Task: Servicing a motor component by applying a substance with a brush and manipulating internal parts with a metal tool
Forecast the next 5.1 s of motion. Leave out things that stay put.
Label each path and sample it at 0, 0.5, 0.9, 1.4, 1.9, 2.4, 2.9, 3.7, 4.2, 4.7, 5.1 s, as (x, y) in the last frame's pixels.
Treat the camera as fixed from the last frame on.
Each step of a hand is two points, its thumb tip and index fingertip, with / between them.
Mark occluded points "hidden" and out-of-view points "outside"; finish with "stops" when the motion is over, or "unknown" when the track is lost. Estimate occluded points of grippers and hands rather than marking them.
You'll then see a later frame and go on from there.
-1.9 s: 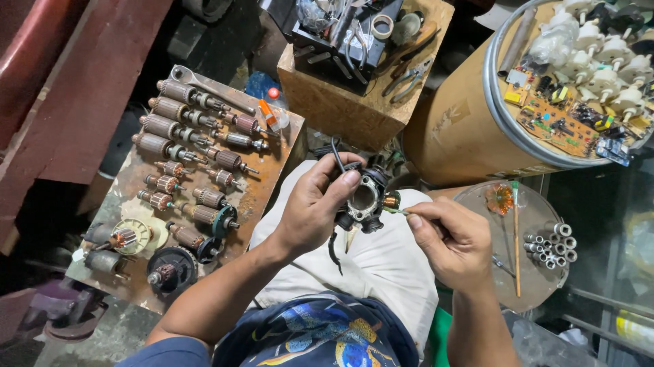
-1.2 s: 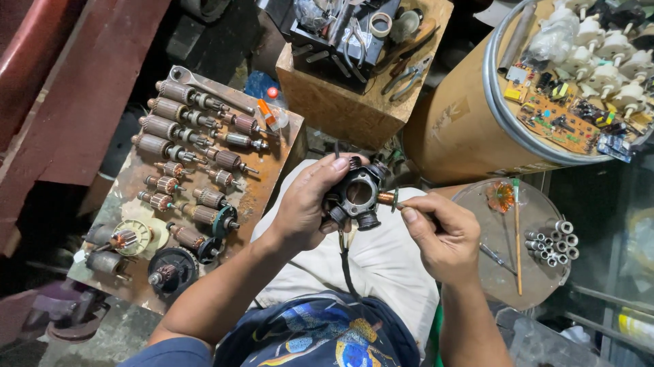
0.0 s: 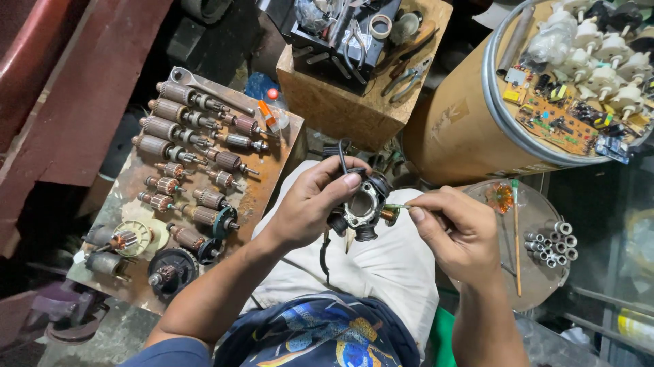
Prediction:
black stator with copper coil and cable: (361, 204) (357, 190) (360, 188) (360, 203) (358, 197) (358, 198) (361, 203) (362, 204) (362, 201) stops
left hand: (354, 175)/(366, 167) (339, 159)/(357, 153) (345, 170)/(357, 154) (353, 168)/(365, 166) (354, 175)/(365, 162) (346, 163)/(363, 165) (355, 179)/(365, 170) (352, 171)/(364, 169) (351, 173)/(360, 167) (351, 174)/(360, 166) (346, 168)/(357, 163)
right hand: (414, 209)/(407, 208) (400, 211)/(393, 209) (404, 218)/(403, 212) (411, 204)/(404, 204) (409, 209)/(402, 208) (404, 209)/(399, 210) (412, 208)/(407, 209) (410, 205)/(404, 206) (410, 210)/(404, 210) (410, 210)/(404, 210) (405, 221)/(400, 222)

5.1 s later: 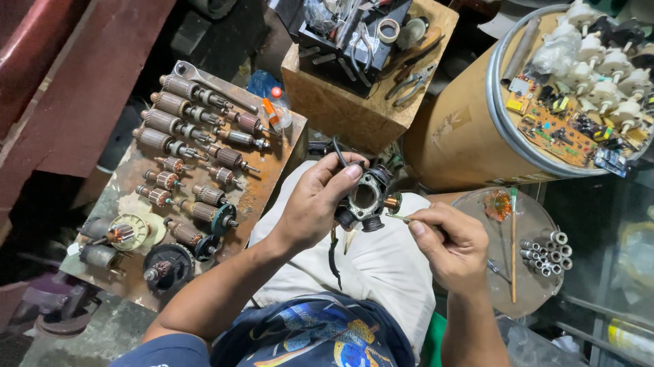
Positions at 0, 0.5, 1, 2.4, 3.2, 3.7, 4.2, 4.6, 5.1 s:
thin green-tipped metal tool: (407, 219) (413, 211) (413, 204) (406, 217) (411, 207) (407, 218) (411, 221) (412, 225) (409, 208)
left hand: (354, 167)/(364, 163) (358, 173)/(367, 166) (363, 176)/(373, 170) (351, 167)/(366, 164) (357, 172)/(371, 169) stops
right hand: (411, 223)/(404, 224) (418, 214)/(411, 215) (419, 208)/(414, 210) (409, 219)/(404, 221) (415, 212)/(411, 213) (410, 222)/(406, 225) (416, 224)/(412, 225) (416, 229)/(412, 230) (416, 213)/(411, 215)

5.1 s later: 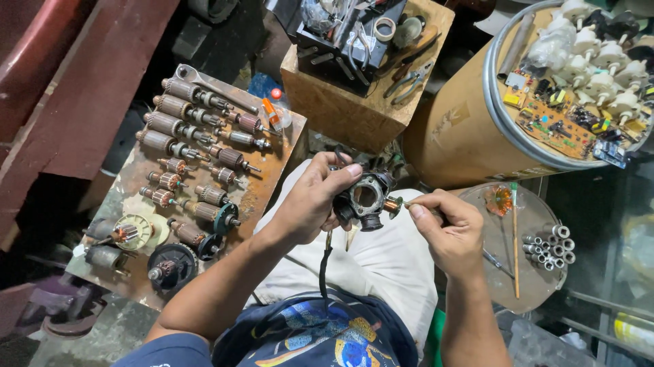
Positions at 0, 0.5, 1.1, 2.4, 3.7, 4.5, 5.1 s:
black stator with copper coil and cable: (365, 197) (363, 180) (366, 184) (363, 177) (377, 183) (367, 192) (361, 196)
thin green-tipped metal tool: (407, 204) (407, 204) (419, 208) (415, 209) (436, 197) (429, 193) (418, 193)
left hand: (354, 168)/(351, 164) (353, 167)/(338, 144) (351, 223)/(358, 158) (358, 189)/(365, 173) (372, 227)/(383, 189) (354, 195)/(360, 194) (346, 188)/(365, 185)
right hand: (414, 209)/(409, 211) (409, 210)/(404, 206) (419, 208)/(420, 197) (407, 221)/(413, 200) (432, 203)/(452, 188) (427, 199)/(440, 182) (424, 194)/(426, 187)

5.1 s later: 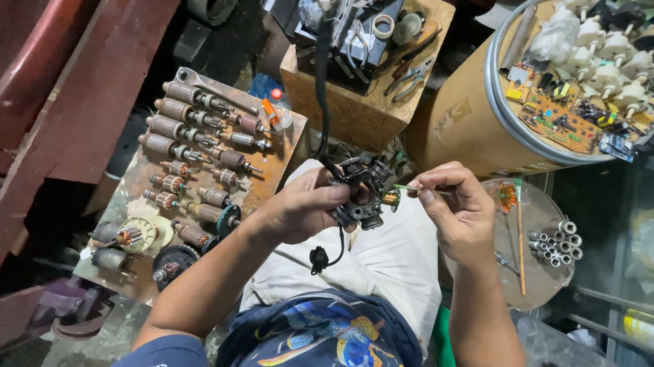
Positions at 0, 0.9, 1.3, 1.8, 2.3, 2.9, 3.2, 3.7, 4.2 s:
thin green-tipped metal tool: (417, 190) (394, 193) (396, 204) (401, 198) (405, 195) (401, 197) (403, 201) (405, 195) (405, 197)
left hand: (344, 186)/(364, 182) (349, 173)/(346, 168) (352, 169)/(347, 162) (354, 173)/(352, 170) (355, 180)/(353, 174) (350, 178)/(349, 172) stops
right hand: (423, 190)/(425, 183) (395, 195)/(390, 184) (402, 207)/(397, 199) (403, 199)/(399, 195) (406, 198)/(404, 194) (402, 200)/(399, 197) (405, 204)/(402, 202) stops

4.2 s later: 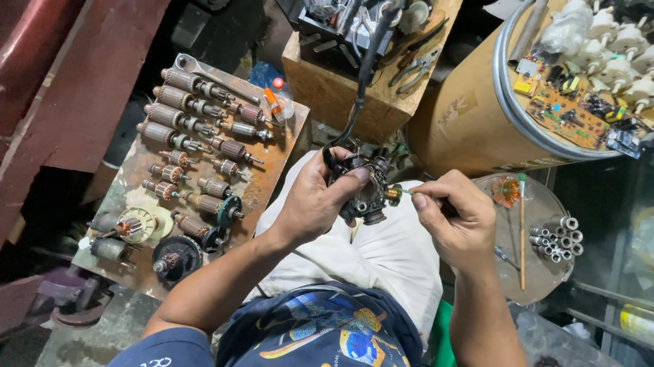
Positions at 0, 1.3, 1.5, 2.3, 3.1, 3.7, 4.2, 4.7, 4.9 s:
thin green-tipped metal tool: (412, 193) (410, 194) (401, 207) (404, 206) (404, 208) (404, 209) (418, 193) (420, 196) (414, 195)
right hand: (414, 197)/(411, 193) (414, 198)/(411, 197) (405, 210)/(402, 211) (406, 209)/(404, 208) (405, 210)/(402, 209) (403, 212)/(402, 210) (416, 196)/(418, 191) (422, 202)/(423, 194) (417, 198)/(418, 191)

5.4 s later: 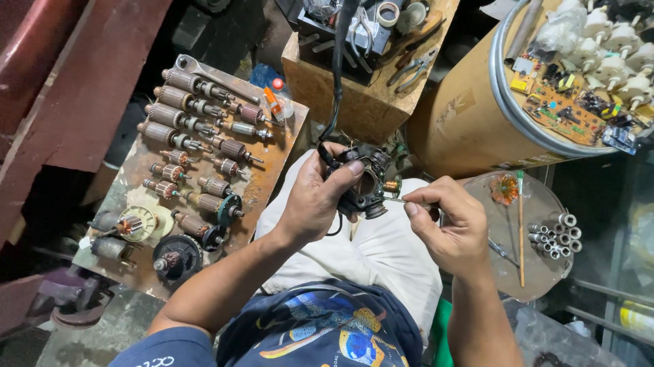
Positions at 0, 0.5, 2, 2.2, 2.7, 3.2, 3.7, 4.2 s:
black stator with copper coil and cable: (364, 182) (366, 191) (364, 185) (363, 183) (366, 196) (363, 184) (363, 189) (365, 193)
left hand: (357, 164)/(355, 161) (363, 174)/(360, 166) (357, 163)/(356, 162) (357, 166)/(353, 161) (362, 176)/(360, 171) (357, 167)/(354, 161) (357, 168)/(358, 163) (365, 175)/(361, 167)

